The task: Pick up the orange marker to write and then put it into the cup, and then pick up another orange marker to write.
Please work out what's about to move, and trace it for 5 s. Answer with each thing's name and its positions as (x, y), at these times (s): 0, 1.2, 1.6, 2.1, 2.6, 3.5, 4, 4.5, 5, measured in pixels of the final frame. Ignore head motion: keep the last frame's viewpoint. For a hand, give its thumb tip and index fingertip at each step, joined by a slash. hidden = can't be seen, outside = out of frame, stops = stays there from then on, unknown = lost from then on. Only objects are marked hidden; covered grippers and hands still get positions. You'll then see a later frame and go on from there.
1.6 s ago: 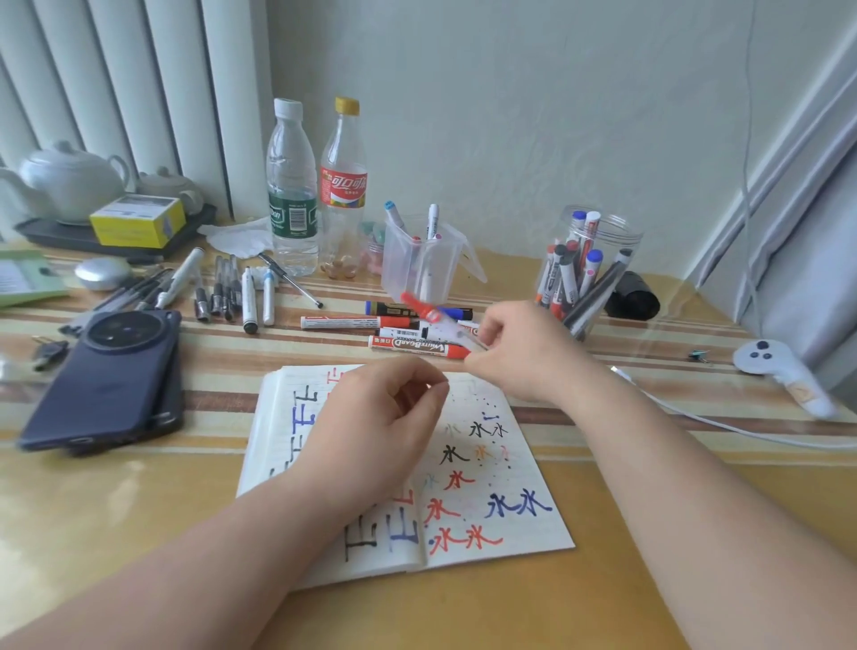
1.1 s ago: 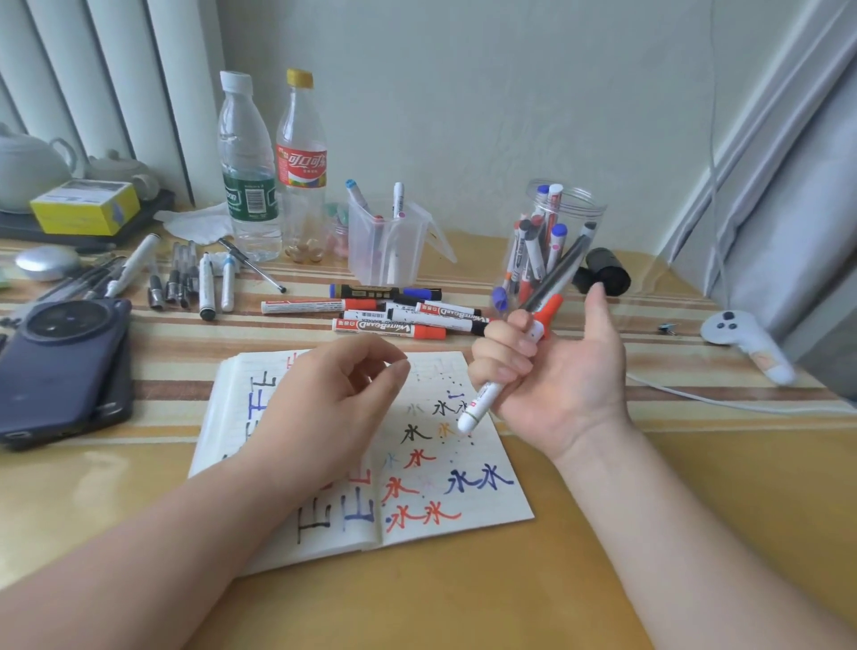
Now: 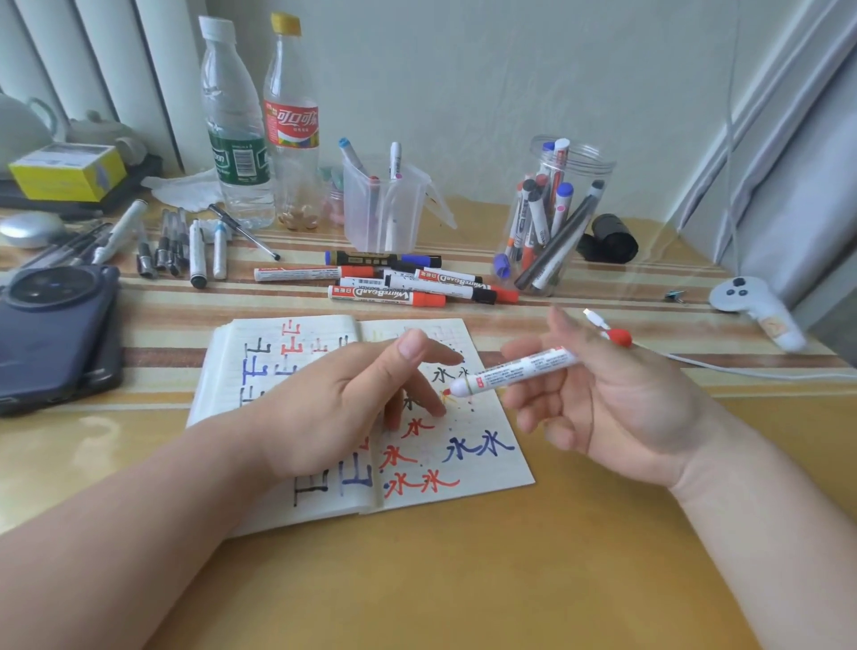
white marker with orange cap: (538, 365) (540, 414) (538, 418) (541, 415) (550, 405) (567, 381) (575, 364) (498, 338) (513, 319)
left hand: (416, 332)/(463, 363) (439, 347)/(481, 355) (440, 352)/(478, 358) (441, 350)/(478, 358) (440, 352)/(477, 363) (444, 359)/(470, 375) (440, 334)/(438, 364) (364, 280)/(422, 331) (383, 287)/(424, 333)
right hand: (547, 322)/(501, 361) (478, 453)/(490, 456) (477, 466)/(487, 468) (481, 455)/(487, 458) (489, 443)/(498, 450) (498, 414)/(505, 406) (570, 312)/(564, 330) (529, 259)/(513, 304) (519, 251)/(478, 287)

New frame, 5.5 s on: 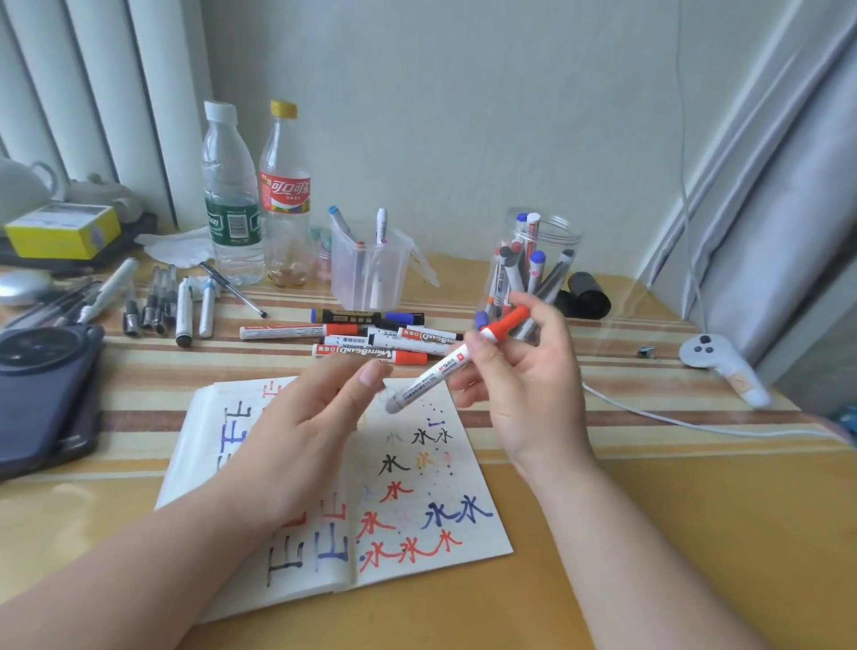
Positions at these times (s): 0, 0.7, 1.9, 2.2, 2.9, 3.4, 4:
white marker with orange cap: (458, 359) (586, 183) (554, 260) stops
orange whiteboard marker with bold label: (370, 354) (370, 354) (366, 363) (378, 343) (442, 410) (447, 411) (538, 464)
left hand: (371, 352)/(393, 375) (384, 380)/(389, 374) (372, 412)/(393, 417) (373, 412)/(390, 416) (414, 430)/(414, 439) (443, 429)/(444, 436) (420, 429)/(470, 420)
right hand: (474, 333)/(507, 295) (603, 171)/(626, 115) (392, 366)/(384, 364) (402, 350)/(396, 345) (421, 412)/(425, 417) (441, 401)/(452, 416) (518, 483)/(503, 481)

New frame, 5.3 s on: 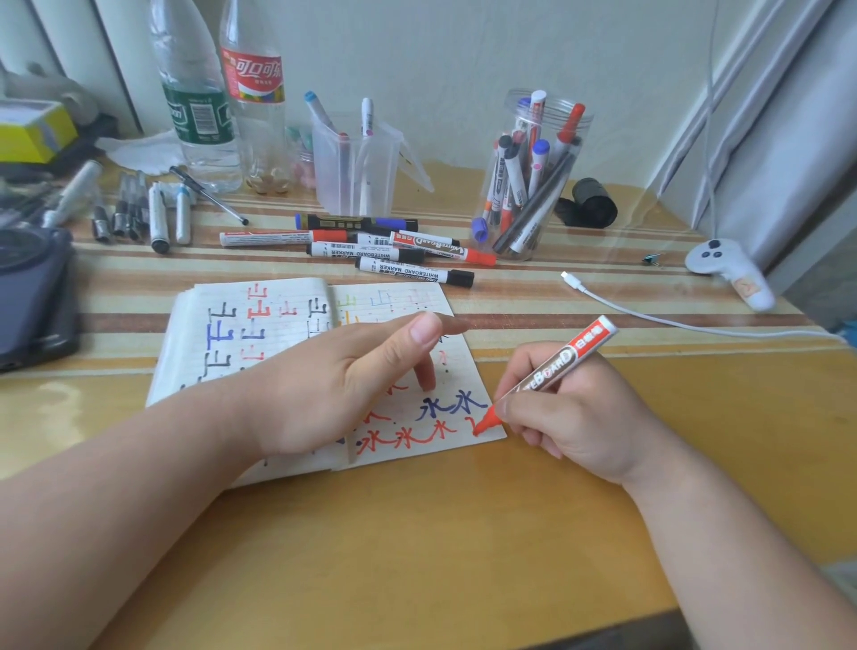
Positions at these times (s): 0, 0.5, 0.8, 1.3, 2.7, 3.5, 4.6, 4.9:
orange whiteboard marker with bold label: (546, 374) (544, 377) (558, 361) (554, 366) (485, 349) (456, 345) (558, 92) (546, 121)
left hand: (432, 310)/(490, 314) (436, 314)/(496, 317) (438, 314)/(497, 320) (436, 314)/(493, 320) (458, 364)/(453, 351) (416, 290)/(411, 331) (455, 460)/(458, 319) (448, 462)/(458, 331)
right hand: (503, 408)/(505, 411) (493, 409)/(502, 413) (505, 389)/(509, 395) (511, 400)/(517, 404) (494, 361)/(474, 341) (467, 335)/(496, 349) (571, 67)/(568, 29) (468, 179)/(450, 183)

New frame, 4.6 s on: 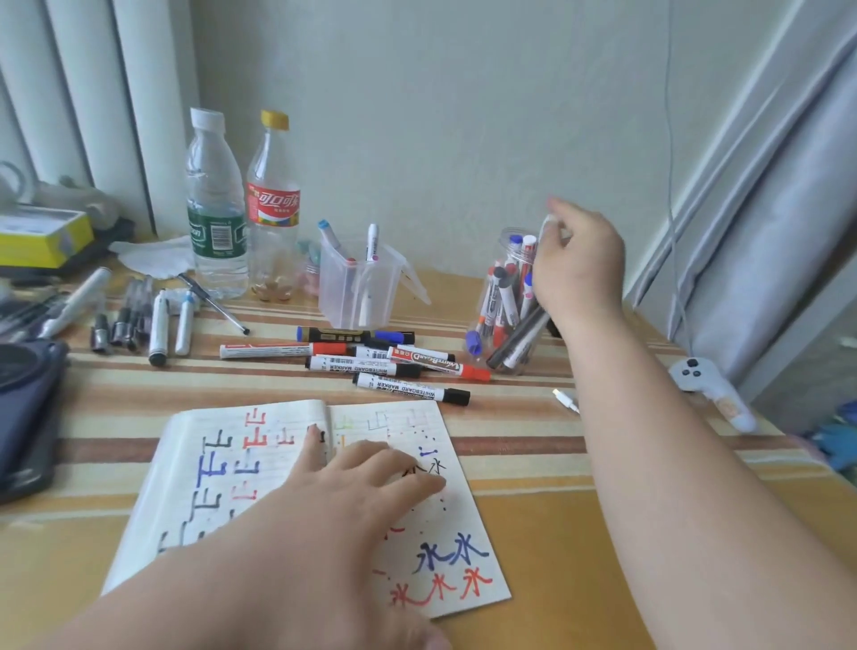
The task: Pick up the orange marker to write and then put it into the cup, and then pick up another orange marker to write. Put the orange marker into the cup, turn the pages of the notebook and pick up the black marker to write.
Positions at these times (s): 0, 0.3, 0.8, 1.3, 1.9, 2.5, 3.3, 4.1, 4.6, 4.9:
orange whiteboard marker with bold label: (546, 239) (538, 266) stops
lined notebook: (328, 516) (328, 516) (324, 523) (306, 539) (321, 527) (311, 568) stops
black whiteboard marker: (411, 389) (411, 389) (411, 389) (411, 389) (411, 389) (418, 388) (393, 403) (454, 382) (431, 384) (420, 395)
left hand: (459, 644)/(460, 459) (452, 648)/(459, 472) (422, 530)/(380, 544) (228, 363)/(176, 421) (351, 443)/(326, 408) (381, 523)/(354, 401) (363, 427)/(360, 443) (357, 538)/(331, 409) (358, 522)/(336, 415) (360, 544)/(350, 439)
right hand: (558, 223)/(554, 192) (469, 314)/(451, 315) (425, 363)/(418, 380) (294, 546)/(294, 476) (364, 442)/(363, 415) (452, 403)/(439, 397) (368, 408)/(366, 412) (422, 357)/(449, 380) (377, 410)/(386, 402) (370, 421)/(381, 430)

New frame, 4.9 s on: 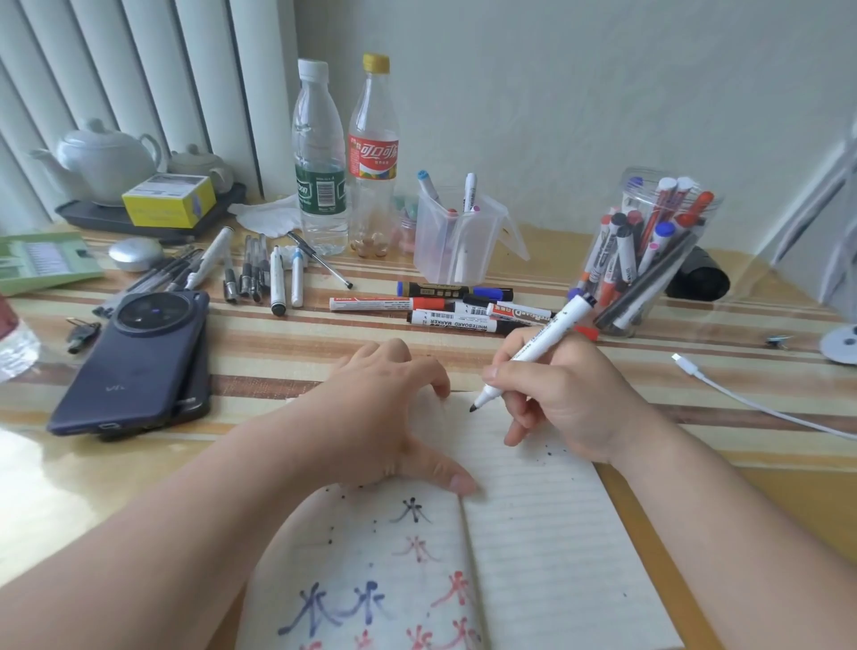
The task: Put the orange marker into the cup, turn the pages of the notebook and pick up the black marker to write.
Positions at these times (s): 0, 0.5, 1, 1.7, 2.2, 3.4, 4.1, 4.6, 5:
black whiteboard marker: (533, 351) (523, 364) (525, 369) (524, 371) (528, 363) (550, 357) (538, 347) (539, 304) (548, 305)
left hand: (478, 493)/(458, 392) (478, 488)/(462, 391) (479, 491)/(462, 389) (480, 491)/(461, 390) (479, 491)/(462, 391) (512, 481)/(493, 298) (461, 330)/(456, 356) (480, 333)/(474, 337) (515, 415)/(491, 360)
right hand: (482, 374)/(494, 384) (475, 385)/(484, 392) (480, 394)/(490, 400) (470, 394)/(482, 402) (480, 384)/(493, 392) (508, 363)/(484, 363) (507, 348)/(499, 350) (508, 309)/(504, 311) (579, 258)/(587, 248)

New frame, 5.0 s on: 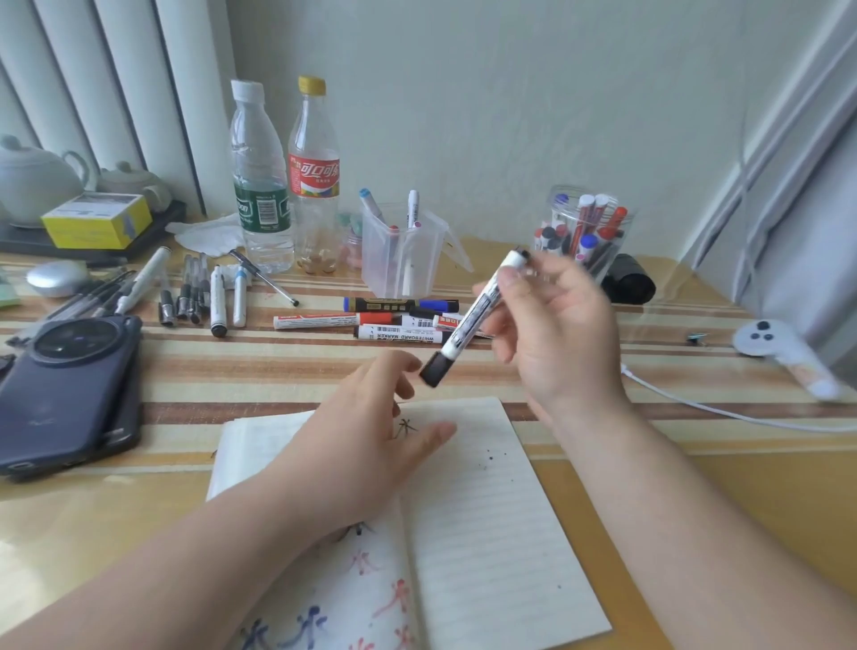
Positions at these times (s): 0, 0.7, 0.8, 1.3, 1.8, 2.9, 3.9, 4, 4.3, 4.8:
black whiteboard marker: (473, 318) (578, 198) stops
black whiteboard marker: (408, 334) (408, 334) (408, 334) (408, 334) (438, 311) (553, 355) (502, 381) stops
orange whiteboard marker with bold label: (453, 322) (453, 322) (453, 322) (453, 322) (431, 352) (456, 377) stops
left hand: (452, 423)/(429, 371) (461, 463)/(428, 363) (461, 464)/(431, 360) (467, 496)/(429, 374) (470, 466)/(419, 379) (470, 462)/(450, 350) (456, 517)/(439, 361) stops
right hand: (504, 272)/(511, 262) (597, 167)/(596, 155) (576, 194)/(569, 185) (441, 335)/(419, 331) (447, 338)/(463, 327) (536, 344)/(522, 355) (457, 397)/(463, 404) (463, 400)/(468, 407) (462, 405)/(469, 411) (457, 405)/(464, 411)

